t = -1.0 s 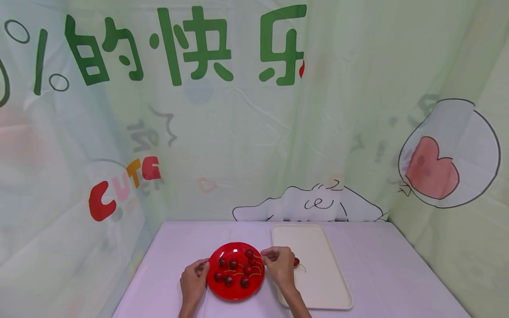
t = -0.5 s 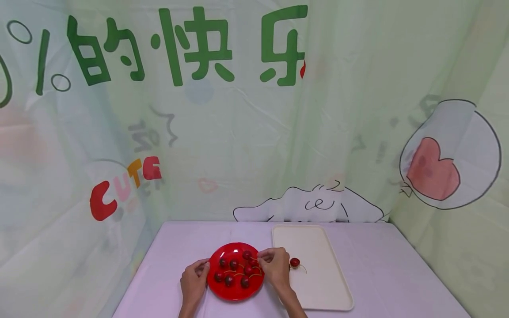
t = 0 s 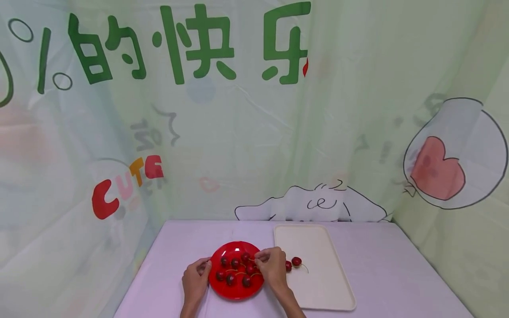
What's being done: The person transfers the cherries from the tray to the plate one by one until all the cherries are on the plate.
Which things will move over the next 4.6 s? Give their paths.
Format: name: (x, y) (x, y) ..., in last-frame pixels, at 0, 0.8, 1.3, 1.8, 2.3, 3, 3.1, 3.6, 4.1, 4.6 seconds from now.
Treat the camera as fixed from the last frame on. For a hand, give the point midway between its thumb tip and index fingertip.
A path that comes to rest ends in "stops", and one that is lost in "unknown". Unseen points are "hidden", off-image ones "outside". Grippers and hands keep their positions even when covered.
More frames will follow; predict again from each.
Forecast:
right hand: (267, 256) (265, 259) (265, 258) (271, 256) (283, 251) (301, 247) (305, 248) (319, 250) (323, 260) (321, 267)

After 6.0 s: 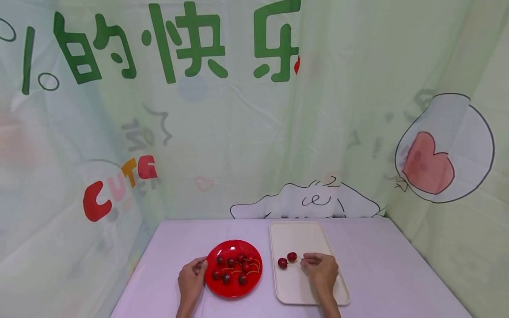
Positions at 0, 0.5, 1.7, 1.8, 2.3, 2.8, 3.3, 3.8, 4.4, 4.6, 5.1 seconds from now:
dark red cherry: (292, 256) (293, 255) (290, 249) (291, 249) (286, 250) (279, 251) (272, 252) (266, 251) (257, 248) (255, 247) (246, 248)
right hand: (315, 258) (315, 256) (314, 252) (314, 253) (309, 253) (303, 253) (298, 253) (290, 252) (282, 249) (279, 247) (270, 245)

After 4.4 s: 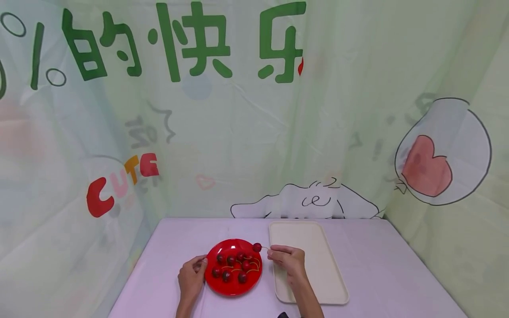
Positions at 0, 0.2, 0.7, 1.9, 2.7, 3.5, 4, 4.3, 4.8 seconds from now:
dark red cherry: (257, 247) (255, 246) (246, 247) (236, 248) stops
right hand: (282, 248) (279, 246) (271, 244) (258, 243) (254, 244) (249, 248) (259, 241) (270, 242) (290, 236)

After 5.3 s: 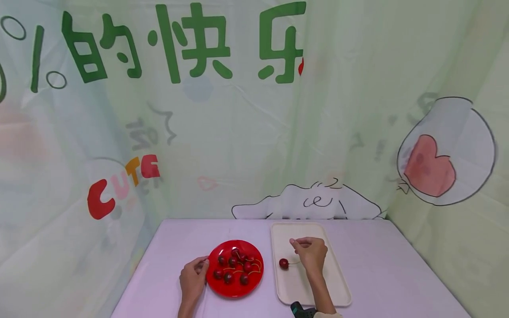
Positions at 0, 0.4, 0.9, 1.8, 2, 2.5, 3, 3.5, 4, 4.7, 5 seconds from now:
dark red cherry: (284, 263) (284, 263) (284, 263) (284, 263) (284, 263) (286, 270) (286, 271) (284, 265) (281, 260) (273, 252) (266, 252)
right hand: (305, 240) (310, 246) (309, 254) (310, 260) (310, 259) (310, 259) (309, 258) (306, 256) (304, 253) (296, 247) (290, 249)

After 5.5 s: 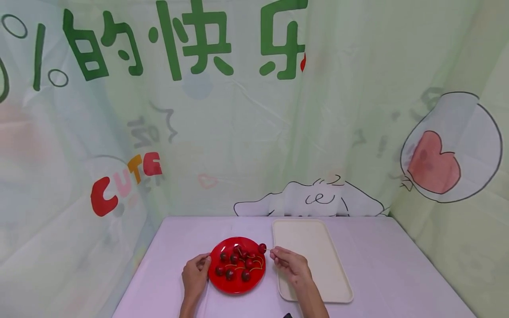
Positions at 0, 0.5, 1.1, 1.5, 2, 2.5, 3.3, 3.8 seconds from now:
dark red cherry: (262, 248) (253, 246) (246, 242) (241, 241) (233, 242) (231, 245) (230, 249) (231, 251)
right hand: (286, 247) (276, 246) (270, 242) (264, 239) (256, 237) (252, 238) (248, 244) (248, 244)

